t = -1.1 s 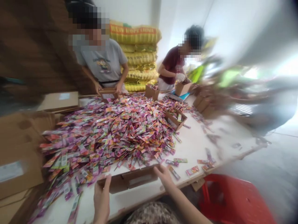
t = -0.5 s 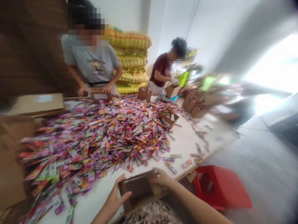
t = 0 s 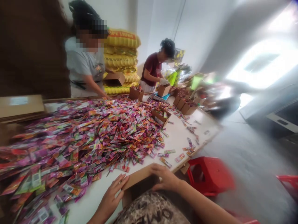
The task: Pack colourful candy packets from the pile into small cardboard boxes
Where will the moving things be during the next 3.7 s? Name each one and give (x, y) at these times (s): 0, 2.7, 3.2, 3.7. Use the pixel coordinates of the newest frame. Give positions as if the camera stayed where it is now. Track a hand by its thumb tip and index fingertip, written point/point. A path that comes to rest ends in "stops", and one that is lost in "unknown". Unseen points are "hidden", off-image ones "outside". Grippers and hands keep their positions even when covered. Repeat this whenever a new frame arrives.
small brown cardboard box: (139, 184) hidden (120, 164) (117, 155)
bunch of colourful candy packets: hidden (121, 153) (119, 150) (118, 147)
left hand: (124, 188)/(128, 177) (113, 162)/(113, 155) (111, 158)/(110, 152) (109, 152)/(107, 147)

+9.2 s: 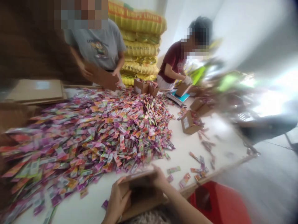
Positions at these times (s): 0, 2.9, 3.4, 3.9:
bunch of colourful candy packets: hidden (137, 135) (132, 151) (123, 157)
right hand: (149, 180)/(149, 164) (144, 133)/(144, 131) (141, 139)/(143, 136) (130, 159)/(130, 153)

